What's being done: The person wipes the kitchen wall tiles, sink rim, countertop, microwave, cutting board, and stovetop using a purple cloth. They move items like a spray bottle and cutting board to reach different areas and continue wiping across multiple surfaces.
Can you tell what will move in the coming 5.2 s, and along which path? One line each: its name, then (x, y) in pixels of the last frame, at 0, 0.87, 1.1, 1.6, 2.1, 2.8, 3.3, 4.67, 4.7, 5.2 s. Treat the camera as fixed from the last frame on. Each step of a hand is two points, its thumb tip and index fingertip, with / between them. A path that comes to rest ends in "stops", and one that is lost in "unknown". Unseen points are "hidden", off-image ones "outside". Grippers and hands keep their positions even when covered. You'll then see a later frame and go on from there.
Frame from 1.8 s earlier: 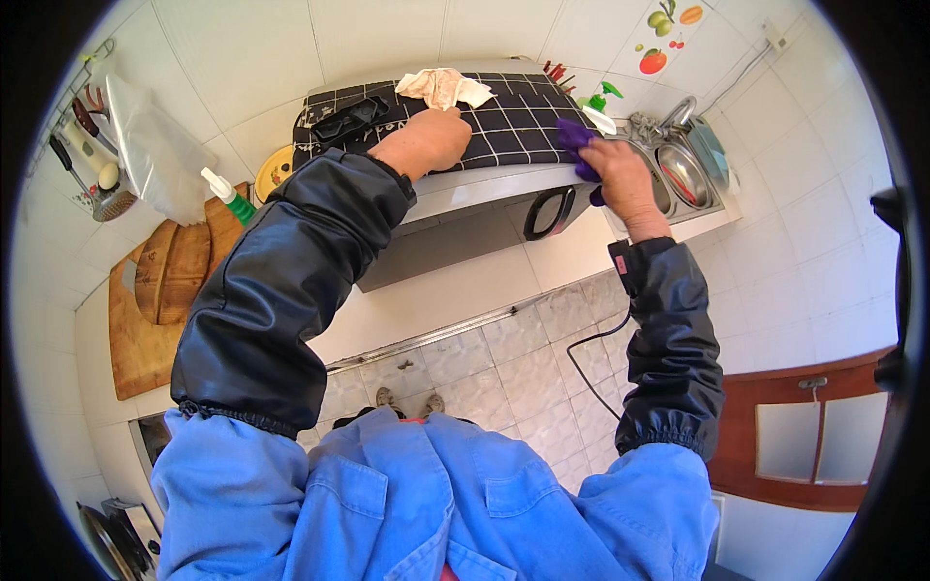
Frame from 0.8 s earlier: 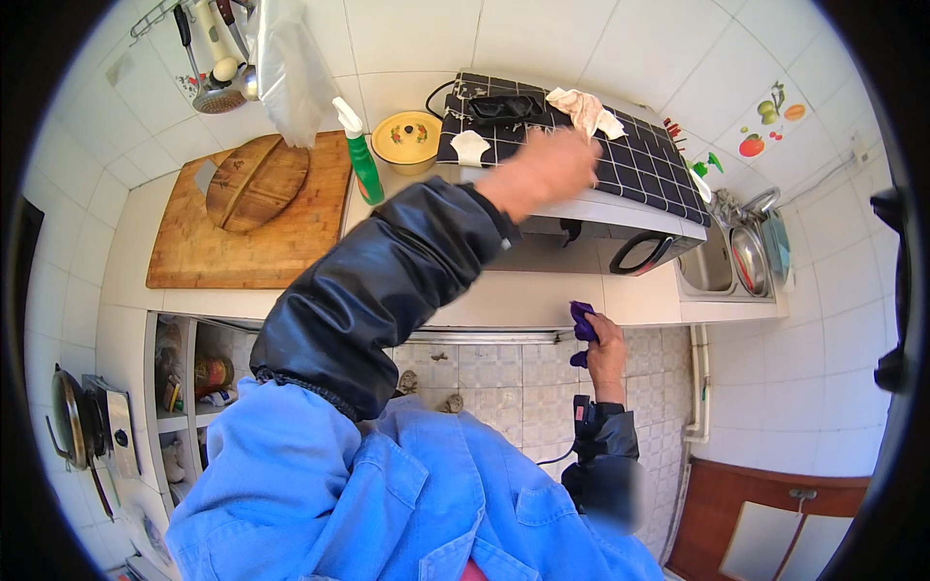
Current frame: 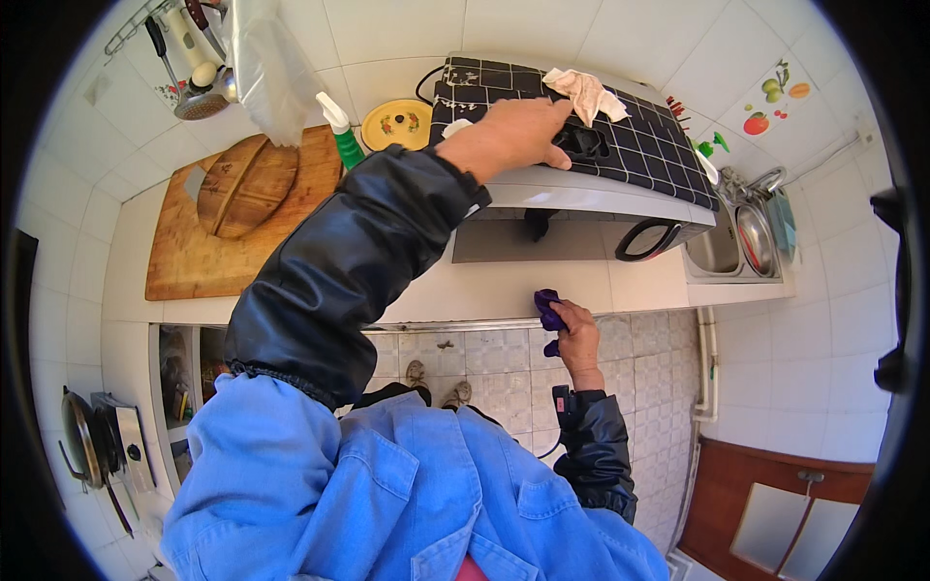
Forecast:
purple cloth: (548, 311) (532, 285) (502, 280) (501, 280) (500, 283) (504, 283) (501, 280) (504, 282) (503, 282) (505, 302)
black checkered microwave cover: (589, 131) (571, 127) (573, 129) (587, 131) (582, 126) (582, 109) (577, 115) stops
small black plastic tray: (577, 139) (573, 151) (573, 151) (573, 151) (571, 141) (570, 119) stops
left hand: (563, 157)/(565, 111) (449, 136)/(437, 118) (447, 138)/(434, 115) (534, 190)/(543, 119) (532, 166)/(533, 117) (533, 139)/(530, 113) (525, 136)/(527, 114) (487, 143)/(495, 118) (486, 141)/(496, 118) (453, 137)/(456, 109)
right hand: (565, 329)/(553, 303) (542, 304)/(534, 280) (504, 295)/(496, 278) (507, 298)/(498, 281) (505, 300)/(497, 283) (506, 300)/(498, 283) (505, 300)/(498, 283) (508, 303)/(500, 284) (508, 303)/(500, 284) (521, 314)/(507, 292)

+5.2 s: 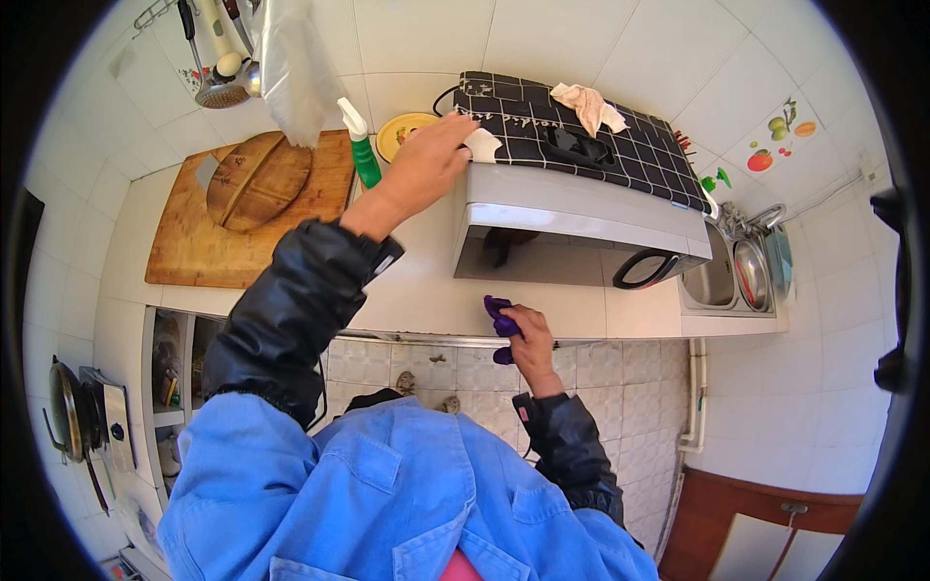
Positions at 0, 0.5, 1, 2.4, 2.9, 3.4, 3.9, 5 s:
purple cloth: (501, 320) (556, 177) (633, 199) (672, 200) (690, 212) (488, 163) (486, 168) (511, 186)
left hand: (467, 155)/(472, 129) (410, 319)/(413, 295) (404, 334)/(409, 301) (400, 344)/(405, 298) (400, 343)/(408, 300) stops
right hand: (516, 332)/(504, 310) (539, 201)/(537, 193) (641, 217)/(632, 195) (669, 219)/(660, 202) (695, 226)/(691, 212) (491, 202)/(476, 187) (506, 207)/(482, 180) (525, 219)/(511, 194)

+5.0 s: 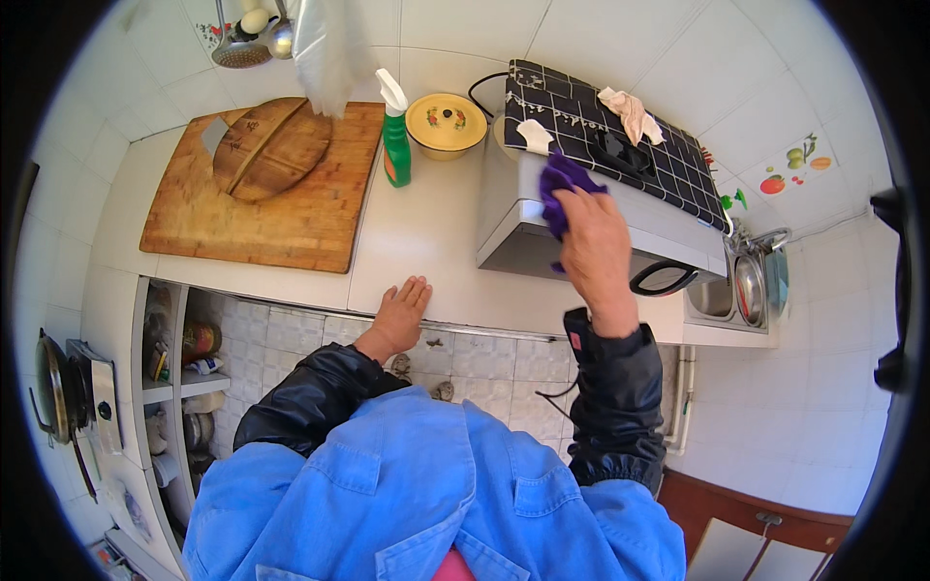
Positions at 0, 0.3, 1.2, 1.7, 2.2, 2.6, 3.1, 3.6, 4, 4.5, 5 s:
purple cloth: (561, 186) (552, 177) (715, 231) (715, 255) (630, 346) (640, 372) (626, 355) (589, 309) (527, 287) (609, 302) (599, 299)
black checkered microwave cover: (616, 139) (616, 139) (616, 139) (616, 139) (634, 142) (632, 138) (636, 156) (619, 150) stops
left hand: (415, 328)/(427, 287) (410, 324)/(424, 286) (407, 329)/(419, 286) (414, 331)/(427, 290) (679, 234)/(683, 199) (658, 218)/(652, 182) (653, 234)/(656, 196) (493, 327)/(513, 304) (388, 315)/(397, 286) (377, 307)/(381, 269) (382, 308)/(385, 269)
right hand: (570, 221)/(560, 194) (559, 216)/(547, 194) (721, 243)/(716, 222) (721, 274)/(715, 255) (633, 356)/(640, 332) (647, 386)/(662, 358) (634, 365)/(641, 345) (591, 317)/(609, 297) (512, 322)/(511, 292) (589, 313)/(598, 294) (585, 313)/(597, 292)

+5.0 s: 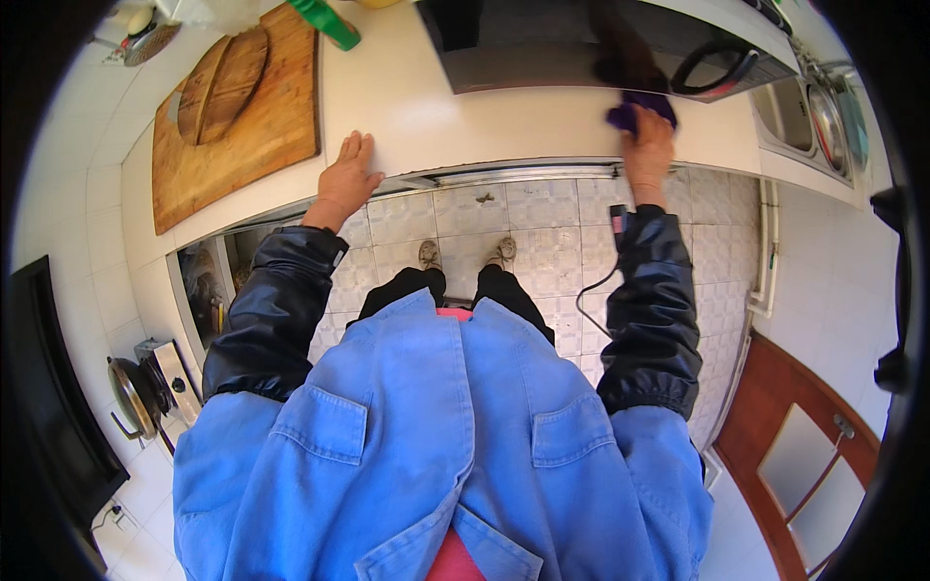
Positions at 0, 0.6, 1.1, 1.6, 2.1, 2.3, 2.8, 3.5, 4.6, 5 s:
purple cloth: (641, 112) (437, 116) (374, 120) (432, 18) (376, 72) (353, 75) (446, 102) (348, 123) (365, 132) (380, 135)
left hand: (378, 176)/(368, 136) (346, 179)/(342, 144) (311, 196)/(277, 153) (313, 202)/(281, 154) stops
right hand: (627, 130)/(636, 102) (455, 160)/(434, 128) (396, 162)/(369, 139) (430, 46)/(427, 21) (385, 107)/(365, 87) (363, 111)/(338, 92) (452, 151)/(433, 117) (369, 163)/(340, 149) (383, 175)/(357, 151) (384, 174)/(367, 145)

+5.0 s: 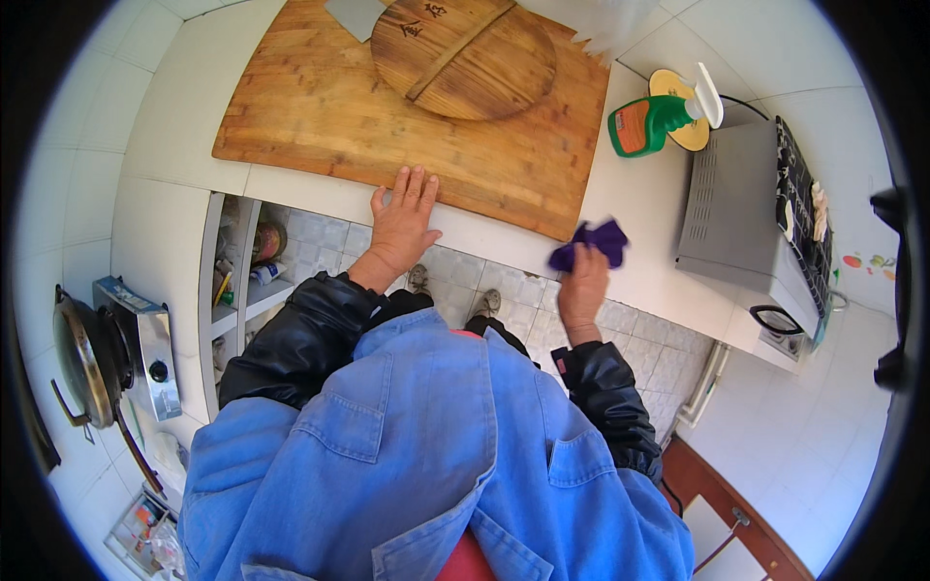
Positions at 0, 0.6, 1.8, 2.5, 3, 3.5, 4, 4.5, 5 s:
purple cloth: (593, 244) (479, 239) (580, 261) (577, 256) (558, 263) (498, 246) (461, 227) (446, 217) (595, 261)
round wooden pot lid: (462, 52) (462, 52) (466, 47) (483, 13) (465, 36) (456, 44) (449, 44) stops
left hand: (435, 234)/(435, 178) (425, 235)/(436, 183) (413, 74)/(411, 83) outside (403, 47)/(401, 53) (403, 70)/(403, 76) (398, 72)/(398, 76) (388, 71)/(389, 75) (364, 96)/(366, 98)
right hand: (572, 274)/(581, 246) (471, 273)/(461, 245) (568, 288)/(569, 259) (554, 285)/(560, 260) (544, 296)/(542, 270) (490, 276)/(483, 247) (459, 257)/(451, 228) (433, 240)/(428, 214) (566, 269)/(584, 249)

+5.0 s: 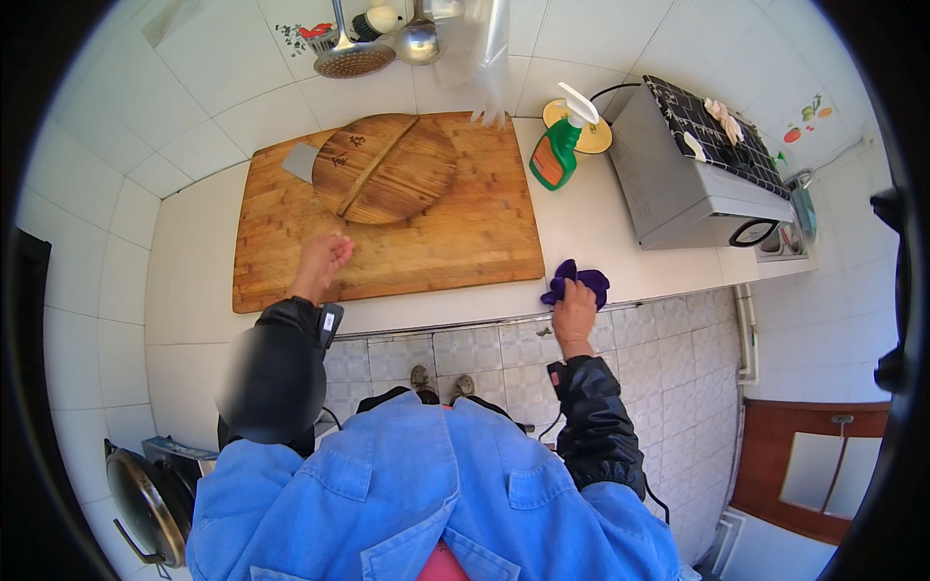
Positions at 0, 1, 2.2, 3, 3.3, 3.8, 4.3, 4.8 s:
purple cloth: (575, 283) (279, 309) (231, 368) (231, 256) (249, 212) (232, 193) (246, 178) (187, 249)
left hand: (340, 232)/(342, 233) (280, 325)/(259, 300) (239, 382)/(227, 369) (215, 284)/(213, 273) (257, 212)/(258, 198) (242, 196)/(248, 173) (257, 177)/(263, 159) (199, 246)/(197, 230)
right hand: (557, 302)/(563, 279) (500, 293)/(494, 279) (525, 263)/(528, 249) (513, 261)/(524, 249) (513, 263)/(531, 254) (516, 266)/(535, 257) stops

